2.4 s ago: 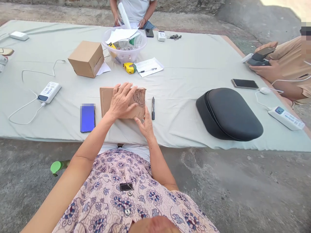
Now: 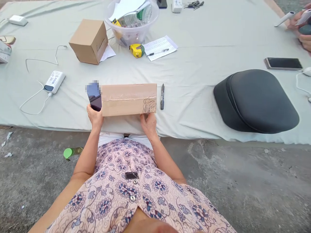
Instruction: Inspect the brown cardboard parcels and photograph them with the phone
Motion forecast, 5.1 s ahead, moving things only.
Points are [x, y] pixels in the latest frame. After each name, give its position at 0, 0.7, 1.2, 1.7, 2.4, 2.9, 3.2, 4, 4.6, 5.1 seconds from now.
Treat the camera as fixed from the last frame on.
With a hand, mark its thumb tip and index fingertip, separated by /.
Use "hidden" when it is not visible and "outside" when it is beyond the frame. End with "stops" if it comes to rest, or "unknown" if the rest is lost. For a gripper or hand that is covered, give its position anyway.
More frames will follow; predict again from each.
flat brown cardboard parcel with black stamp print: [129, 100] [135, 83] [135, 83] [135, 83] [135, 83] [135, 83] [135, 83] [135, 83] [135, 83] [146, 79]
smartphone with blue-purple screen: [94, 96] [97, 102] [143, 110] [149, 106] [144, 97] [146, 98] [138, 99] [97, 105] stops
left hand: [104, 105]/[94, 103] [109, 109]/[94, 106] [144, 124]/[135, 109] [142, 125]/[138, 107] [139, 118]/[135, 100] [141, 119]/[136, 100] [134, 116]/[129, 100] [88, 104]/[91, 110] [106, 98]/[93, 85] [127, 96]/[120, 83]
right hand: [142, 113]/[143, 111] [147, 111]/[149, 106] [142, 133]/[147, 114] [148, 128]/[152, 112] [144, 124]/[149, 103] [146, 126]/[150, 103] [140, 126]/[143, 103] [131, 119]/[130, 107] [151, 103]/[155, 94] [162, 101]/[169, 89]

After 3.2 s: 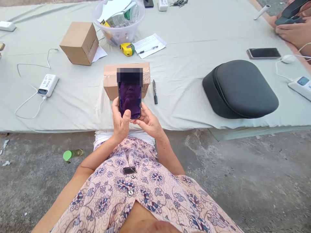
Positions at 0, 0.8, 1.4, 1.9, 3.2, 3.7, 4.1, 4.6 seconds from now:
flat brown cardboard parcel with black stamp print: [126, 80] [126, 80] [126, 80] [136, 76] [124, 73] [126, 67] [122, 72] [133, 81]
smartphone with blue-purple screen: [130, 95] [93, 105] stops
left hand: [127, 111]/[122, 97] [83, 105]/[87, 111] [101, 97]/[87, 86] [120, 94]/[113, 82] [122, 77]/[123, 74] [122, 76]/[124, 73] [116, 77]/[118, 74] [113, 92]/[115, 91]
right hand: [134, 121]/[136, 100] [126, 116]/[124, 105] [145, 100]/[148, 91] [153, 96]/[159, 84] [127, 78]/[131, 77] [143, 82]/[144, 67] [137, 92]/[138, 82] [147, 89]/[148, 83]

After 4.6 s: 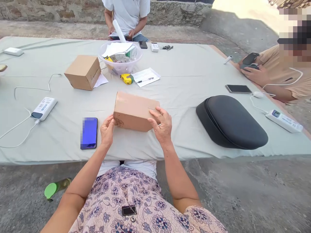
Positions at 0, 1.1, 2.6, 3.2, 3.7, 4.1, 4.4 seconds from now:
flat brown cardboard parcel with black stamp print: [136, 112] [131, 113] [126, 110] [125, 109] [137, 110] [134, 109] [133, 109]
left hand: [113, 118]/[115, 117] [133, 120]/[122, 103] [127, 119]/[116, 104] [112, 123]/[106, 108] [118, 125]/[118, 118] [130, 116]/[122, 102] [128, 115]/[124, 104]
right hand: [148, 118]/[149, 112] [147, 120]/[145, 113] [145, 124]/[143, 116] [150, 124]/[147, 119] [159, 120]/[154, 113] [153, 122]/[150, 116] [148, 123]/[146, 118]

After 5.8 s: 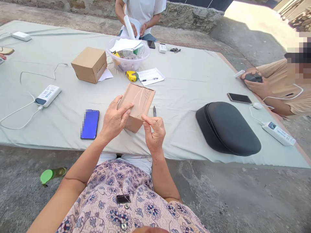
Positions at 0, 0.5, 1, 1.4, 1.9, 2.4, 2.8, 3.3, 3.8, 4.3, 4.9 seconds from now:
flat brown cardboard parcel with black stamp print: [137, 107] [134, 104] [125, 106] [135, 112] [135, 120] [133, 120] [134, 117] [133, 114] [134, 114] [133, 119] [132, 114]
left hand: [129, 111]/[131, 105] [144, 123]/[128, 107] [123, 118]/[112, 105] [114, 119]/[115, 117] [113, 130]/[112, 118] [111, 133]/[109, 112] [118, 115]/[111, 111] [131, 121]/[115, 108] [123, 121]/[115, 109] [114, 127]/[105, 110] [121, 125]/[111, 114]
right hand: [145, 122]/[141, 116] [140, 124]/[142, 113] [136, 130]/[141, 120] [149, 126]/[151, 120] [151, 135]/[160, 123] [149, 132]/[158, 120] [151, 122]/[156, 121] [137, 122]/[155, 113] [150, 124]/[155, 114] [150, 133]/[158, 120] [144, 129]/[152, 122]

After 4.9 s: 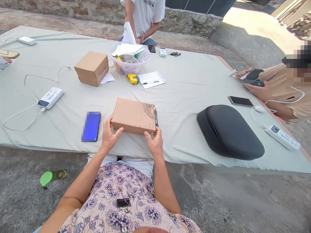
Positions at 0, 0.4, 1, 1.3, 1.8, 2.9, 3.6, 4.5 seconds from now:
flat brown cardboard parcel with black stamp print: [134, 116] [135, 115] [134, 116] [134, 116] [132, 125] [136, 118] [138, 118] [138, 126]
left hand: [122, 127]/[113, 116] [134, 124]/[120, 112] [119, 121]/[114, 113] [118, 124]/[113, 113] [113, 128]/[111, 119] [125, 125]/[113, 111] [127, 124]/[118, 113] [114, 127]/[110, 112]
right hand: [145, 131]/[153, 125] [136, 124]/[154, 115] [153, 126]/[156, 119] [152, 128]/[156, 120] [152, 130]/[156, 123] [144, 126]/[158, 118] [153, 126]/[159, 119] [161, 130]/[167, 122]

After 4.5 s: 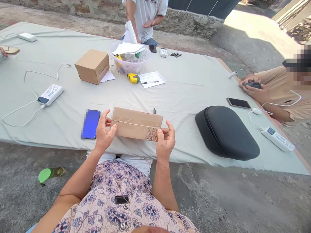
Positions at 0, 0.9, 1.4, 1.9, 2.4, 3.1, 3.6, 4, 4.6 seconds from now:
flat brown cardboard parcel with black stamp print: [137, 124] [134, 113] [133, 114] [133, 115] [134, 116] [135, 115] [134, 115] [133, 108] [131, 114]
left hand: [113, 125]/[109, 110] [124, 127]/[115, 116] [124, 122]/[116, 112] [116, 121]/[116, 112] [116, 125]/[115, 116] [119, 127]/[110, 118] [123, 118]/[113, 110] [116, 123]/[111, 115] [115, 122]/[113, 116]
right hand: [160, 129]/[165, 121] [139, 128]/[150, 125] [143, 126]/[148, 126] [151, 129]/[152, 125] [150, 133]/[150, 129] [143, 131]/[153, 124] [141, 121]/[154, 116] [147, 126]/[156, 117] [148, 126]/[150, 124]

